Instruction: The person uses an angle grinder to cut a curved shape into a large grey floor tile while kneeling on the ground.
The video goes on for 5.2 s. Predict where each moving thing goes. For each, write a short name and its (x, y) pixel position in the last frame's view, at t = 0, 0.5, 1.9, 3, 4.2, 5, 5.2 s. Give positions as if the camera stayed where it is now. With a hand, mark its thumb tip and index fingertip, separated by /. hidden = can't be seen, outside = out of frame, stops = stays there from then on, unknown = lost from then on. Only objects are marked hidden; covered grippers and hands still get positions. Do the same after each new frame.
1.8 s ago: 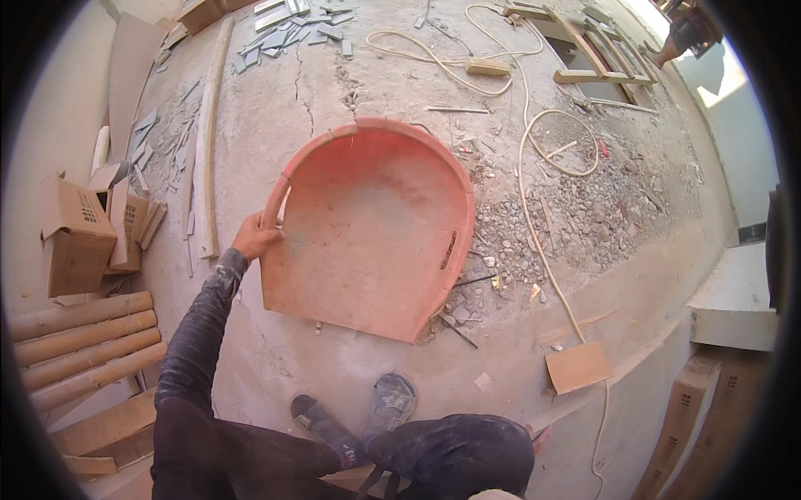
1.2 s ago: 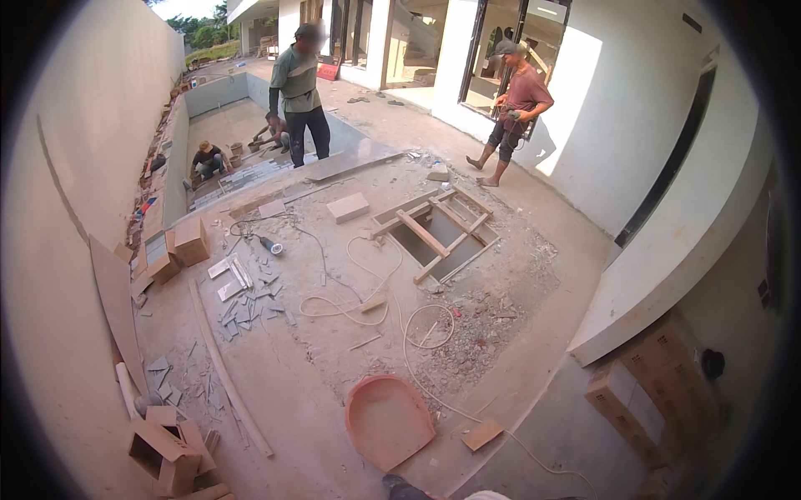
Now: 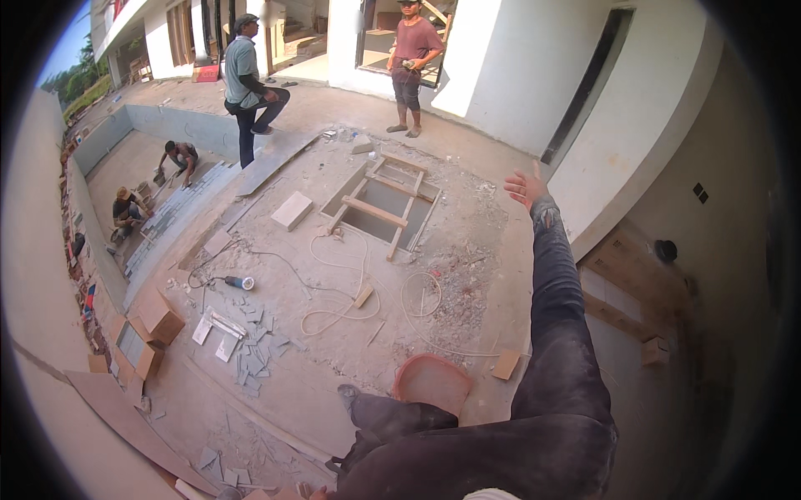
left hand: (321, 466)/(323, 468) (273, 420)/(275, 424) (221, 268)/(223, 275) (179, 258)/(182, 266) (142, 193)/(142, 199) stops
right hand: (514, 170)/(532, 166) outside (300, 194)/(307, 191) (236, 186)/(242, 190) (200, 177)/(201, 182) (188, 193)/(190, 200) (186, 190)/(189, 197)

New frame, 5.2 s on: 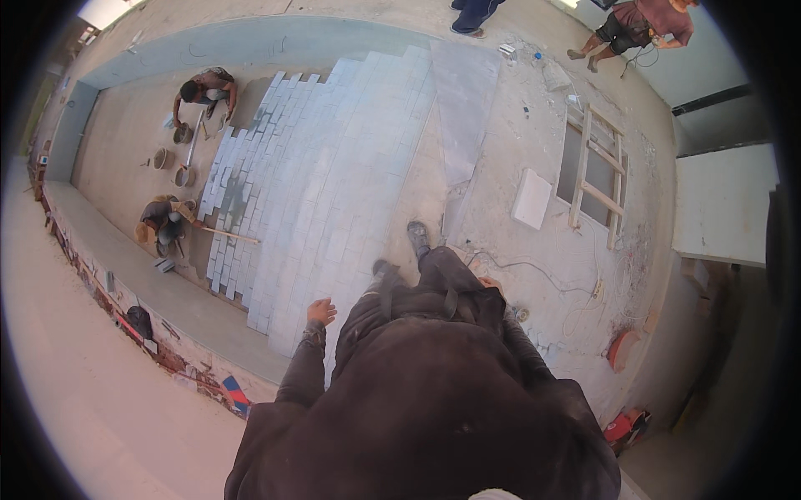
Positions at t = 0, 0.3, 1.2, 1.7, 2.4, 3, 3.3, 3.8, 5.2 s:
left hand: (328, 296)/(330, 299) (344, 292)/(346, 295) (332, 277)/(337, 276) (332, 284)/(338, 285) (329, 274)/(332, 278) (388, 235)/(385, 232) (391, 258)/(386, 253) (362, 281)/(359, 276) (455, 302)/(432, 268)
right hand: (478, 281)/(477, 283) (485, 277)/(485, 279) (465, 268)/(467, 268) (464, 271)/(464, 269) (459, 286)/(461, 289) (453, 327)/(449, 331) (452, 323)/(450, 326) (443, 344)/(446, 342) (482, 320)/(479, 323)

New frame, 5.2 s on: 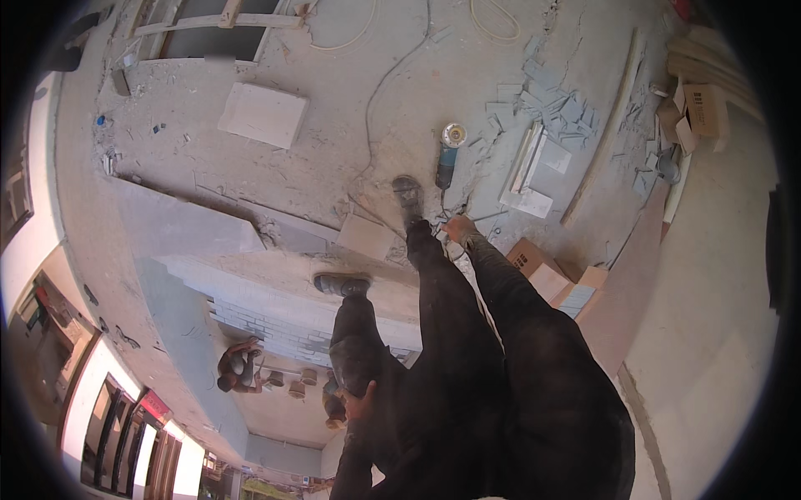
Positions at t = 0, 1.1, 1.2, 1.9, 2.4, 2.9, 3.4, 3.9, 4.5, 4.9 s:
teal angle grinder: (448, 159) (461, 206) (463, 228) (301, 317) (191, 317) (180, 280) (201, 238) (220, 243) (229, 237) (235, 230)
left hand: (375, 383)/(340, 386) (358, 372)/(341, 386) (353, 372)/(340, 384) (318, 377)/(318, 373) (234, 332)/(243, 320) (216, 285)/(208, 270) (233, 255)/(223, 244) (251, 257)/(244, 248) (257, 252)/(267, 246) (264, 243)/(275, 245)
right hand: (442, 231)/(446, 228) (476, 222)/(485, 219) (480, 239)/(489, 236) (343, 313)/(348, 302) (223, 310)/(228, 303) (198, 282)/(203, 273) (212, 244)/(211, 236) (232, 251)/(230, 238) (242, 241)/(243, 229) (251, 233)/(253, 220)

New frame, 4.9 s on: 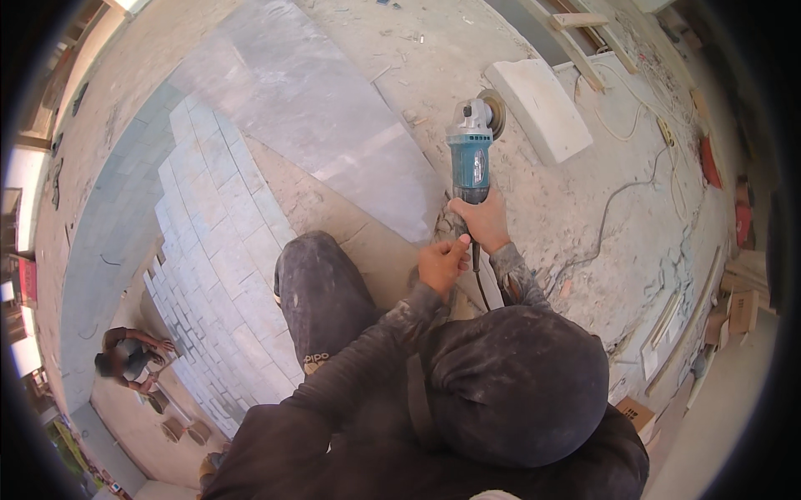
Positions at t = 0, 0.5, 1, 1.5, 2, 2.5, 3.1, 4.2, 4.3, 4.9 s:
teal angle grinder: (471, 165) (462, 166) (480, 144) (525, 163) (502, 213) (433, 234) (429, 230) (430, 226) (430, 225) (430, 233)
left hand: (465, 237)/(465, 257) (465, 231)/(444, 204) (423, 240)/(413, 230) (345, 220)/(337, 216) (355, 204)/(322, 184) (359, 200)/(314, 180) (354, 197)/(308, 180) stops
right hand: (456, 203)/(471, 190) (444, 200)/(452, 184) (470, 179)/(468, 177) (520, 193)/(525, 180) (499, 245)/(507, 225) (440, 272)/(454, 239) (436, 270)/(451, 239) (437, 267)/(452, 237) (437, 267)/(451, 237) (438, 274)/(452, 241)

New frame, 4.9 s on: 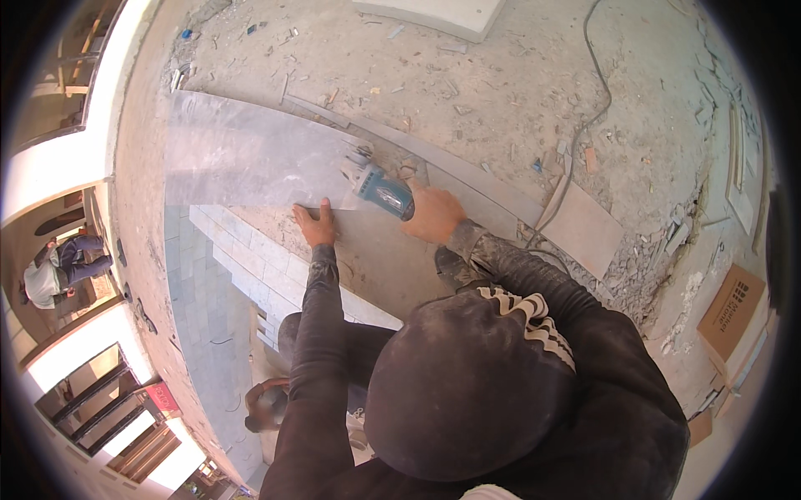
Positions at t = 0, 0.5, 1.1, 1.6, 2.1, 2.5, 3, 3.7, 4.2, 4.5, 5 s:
teal angle grinder: (384, 191) (385, 191) (385, 191) (382, 190) (379, 188) (377, 186) (375, 183) (371, 182) (367, 179) stops
right hand: (411, 224)/(417, 183) (414, 224)/(418, 182) (415, 223)/(419, 185) (412, 223)/(417, 184) (409, 220)/(412, 181) (407, 216)/(412, 188) (404, 213)/(410, 189) (400, 211)/(405, 186) (395, 209)/(399, 181) stops

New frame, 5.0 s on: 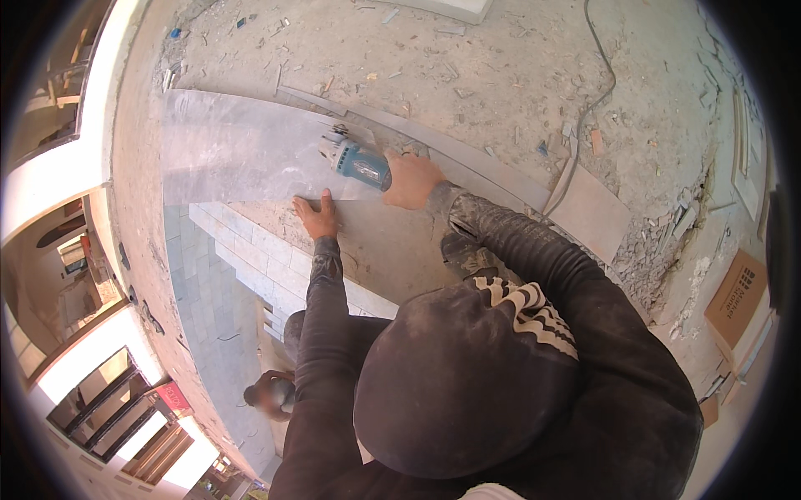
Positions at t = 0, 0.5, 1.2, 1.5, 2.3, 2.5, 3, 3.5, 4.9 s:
teal angle grinder: (362, 165) (357, 162) (408, 124) (411, 120) (333, 71) (298, 72) (201, 94) (210, 76) (173, 101)
right hand: (393, 194)/(397, 165) (387, 190)/(391, 159) (422, 161)/(432, 131) (423, 157)/(433, 129) (349, 98)/(356, 82) (311, 99)/(319, 82) (204, 123)/(215, 105) (212, 93)/(223, 77) (181, 110)/(188, 95)

